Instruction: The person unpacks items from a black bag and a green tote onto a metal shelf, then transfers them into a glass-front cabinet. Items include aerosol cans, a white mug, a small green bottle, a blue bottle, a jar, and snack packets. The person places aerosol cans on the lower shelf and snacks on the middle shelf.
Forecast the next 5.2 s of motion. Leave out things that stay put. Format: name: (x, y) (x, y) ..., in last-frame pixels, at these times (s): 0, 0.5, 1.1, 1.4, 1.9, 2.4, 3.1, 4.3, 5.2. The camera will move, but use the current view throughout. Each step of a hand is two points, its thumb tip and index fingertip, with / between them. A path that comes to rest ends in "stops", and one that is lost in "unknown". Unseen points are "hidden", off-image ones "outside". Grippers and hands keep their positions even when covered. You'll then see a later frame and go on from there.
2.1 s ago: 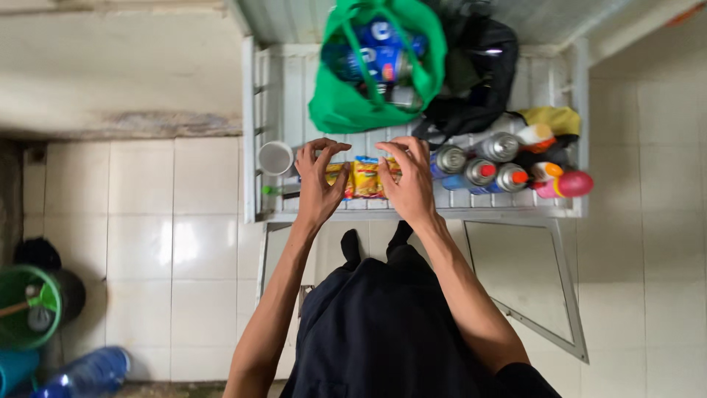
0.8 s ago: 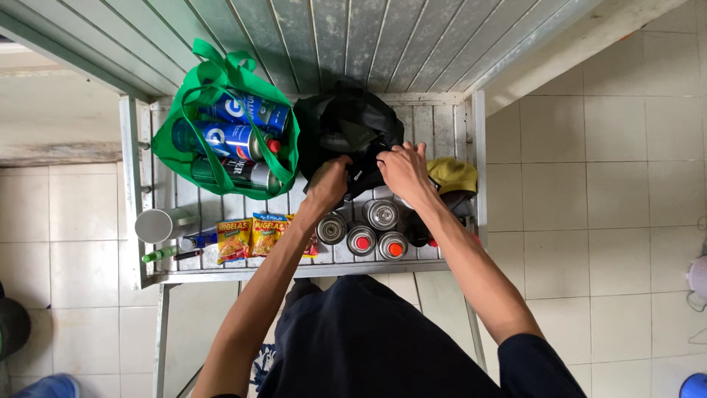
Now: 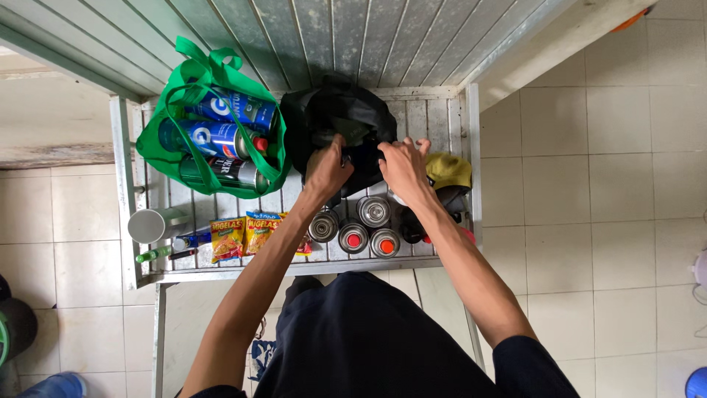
blue perfume bottle with silver cap: (346, 161) (333, 168) (339, 199) (333, 210) (280, 257) (246, 246) (245, 225) (243, 220) (234, 254)
blue perfume bottle with silver cap: (197, 238) (197, 238) (197, 238) (197, 238) (197, 238) (197, 238) (232, 240) (228, 240) (230, 268)
black fabric bag: (338, 130) (314, 171) stops
left hand: (348, 165)/(343, 143) (319, 150)/(305, 141) (323, 192)/(323, 170) (322, 205)/(318, 178) (274, 253)/(271, 226) (219, 264)/(214, 246) (231, 245)/(228, 228) (222, 254)/(217, 232) (231, 270)/(218, 246)
right hand: (381, 162)/(381, 148) (332, 183)/(335, 146) (349, 201)/(346, 190) (337, 213)/(343, 182) (290, 250)/(298, 229) (252, 247)/(256, 229) (250, 228)/(253, 208) (251, 223)/(247, 206) (287, 247)/(284, 230)

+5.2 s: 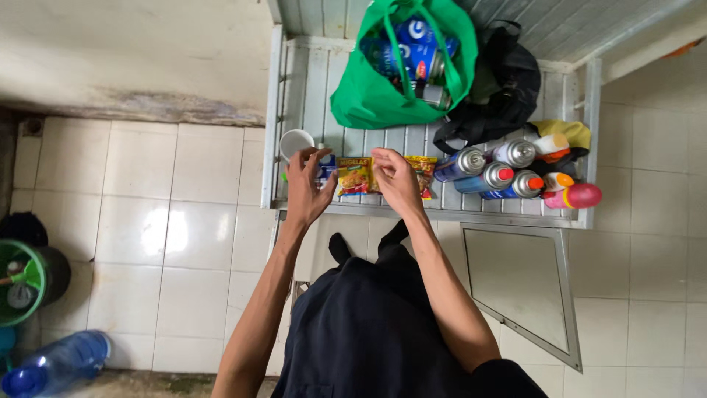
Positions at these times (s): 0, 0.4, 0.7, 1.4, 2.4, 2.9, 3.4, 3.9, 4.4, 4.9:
glass jar with gold lid: hidden hidden hidden hidden hidden hidden hidden (484, 104) (510, 99) (525, 97)
black fabric bag: (503, 88) (503, 88) (503, 88) (503, 88) (482, 102) (490, 98) (498, 93) (544, 84) (598, 81) (598, 81)
left hand: (334, 174)/(329, 150) (400, 174)/(400, 153) (437, 171)/(441, 150) (480, 139)/(488, 119) (465, 120)/(475, 108) (466, 107)/(474, 94) (469, 111)/(478, 96) (468, 108)/(475, 92) (494, 104)/(494, 86) (514, 124)/(512, 88)
right hand: (375, 166)/(374, 152) (431, 170)/(426, 158) (488, 168)/(487, 162) (540, 107)/(541, 98) (486, 119)/(486, 107) (491, 128)/(489, 112) (486, 114)/(476, 109) (483, 119)/(488, 92) (534, 93)/(516, 81) (544, 92)/(533, 69)

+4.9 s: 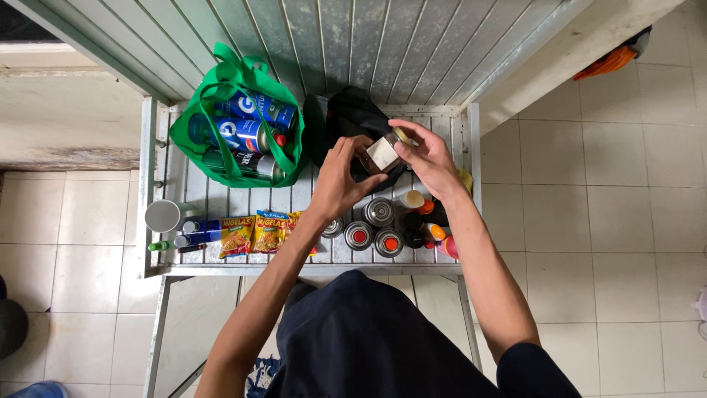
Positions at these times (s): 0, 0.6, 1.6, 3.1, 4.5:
glass jar with gold lid: (384, 153) (378, 155) (376, 163) (336, 147) (363, 145)
dark green Kahf tube: hidden hidden hidden (369, 131) (420, 173)
left hand: (381, 180)/(368, 144) (357, 160)/(368, 156) (369, 178)/(369, 154) (343, 169)/(313, 125) (363, 163)/(351, 125)
right hand: (398, 147)/(391, 124) (392, 148)/(383, 126) (377, 147)/(389, 141) (375, 167)/(369, 160) (441, 159)/(441, 138)

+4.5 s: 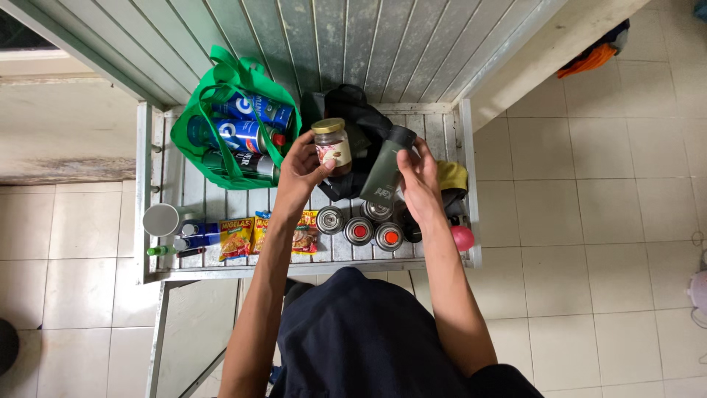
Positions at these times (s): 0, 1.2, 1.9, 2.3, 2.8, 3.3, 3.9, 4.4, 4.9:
glass jar with gold lid: (333, 147) (233, 204) (121, 191) (159, 194) (175, 188) (183, 181) (234, 206) (353, 201) (362, 192)
dark green Kahf tube: (387, 168) (322, 190) (244, 204) (261, 214) (269, 206) (283, 192) stops
left hand: (333, 163)/(320, 130) (274, 210)/(271, 176) (210, 226)/(202, 201) (233, 232)/(217, 198) (243, 230)/(231, 199) (249, 228)/(237, 191) (283, 259)/(281, 205) (324, 247)/(328, 212) (325, 250)/(324, 221)
right hand: (403, 153)/(403, 136) (338, 187)/(335, 165) (273, 217)/(286, 202) (285, 227)/(296, 213) (293, 220)/(296, 204) (285, 223)/(295, 204) (284, 249)/(302, 232) (363, 234)/(378, 222) (355, 221)/(374, 208)

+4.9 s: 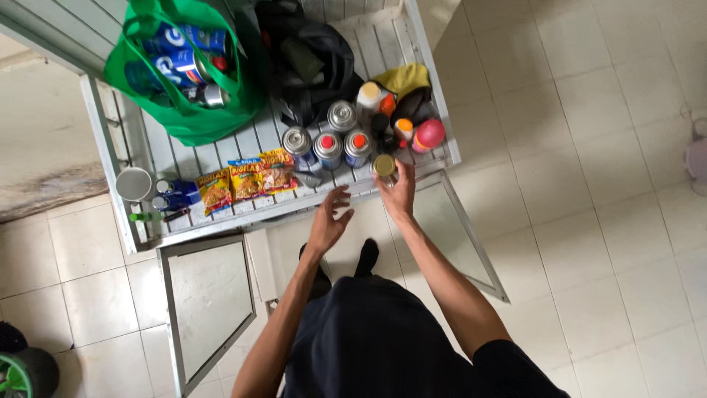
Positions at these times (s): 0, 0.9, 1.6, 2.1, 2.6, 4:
glass jar with gold lid: (384, 169) (433, 182) stops
left hand: (354, 211)/(347, 184) (343, 214)/(341, 198) (297, 237)/(299, 224) (290, 259)/(285, 233) (298, 258)/(291, 231) (321, 220)/(308, 205)
right hand: (374, 174)/(390, 157) (379, 183)/(400, 166) (358, 225)/(364, 209) (337, 248)/(345, 219) (340, 243)/(347, 213) (356, 219)/(373, 205)

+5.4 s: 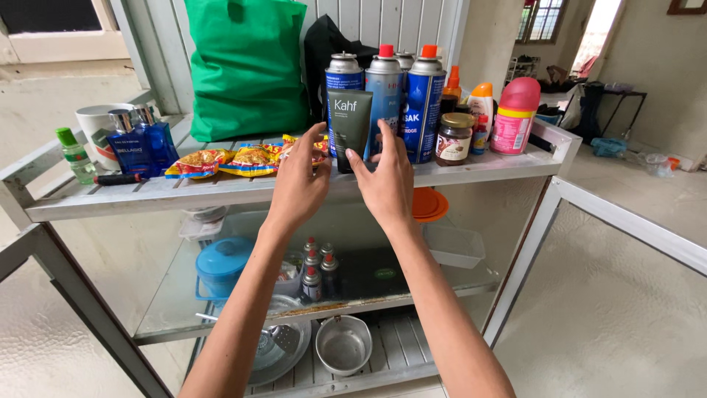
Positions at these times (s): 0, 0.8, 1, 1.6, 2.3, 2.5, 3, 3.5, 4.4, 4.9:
dark green Kahf tube: (349, 128) (384, 123) (410, 169) (393, 252) (366, 271) (364, 271) (363, 267) (365, 270) (366, 288) (366, 288)
left hand: (326, 161)/(323, 124) (338, 163)/(335, 126) (354, 186)/(352, 158) (374, 256)/(372, 236) (352, 280)/(351, 259) (352, 282)/(349, 259) (349, 282)/(349, 261) (348, 285)/(348, 264) (350, 263)/(355, 241) (382, 198)/(381, 162)
right hand: (347, 153)/(383, 118) (367, 145)/(382, 138) (396, 193)/(406, 177) (387, 269)/(398, 250) (364, 282)/(374, 264) (361, 283)/(370, 266) (365, 282)/(371, 269) (366, 284)/(371, 268) (386, 259)/(402, 242) (408, 180)/(442, 149)

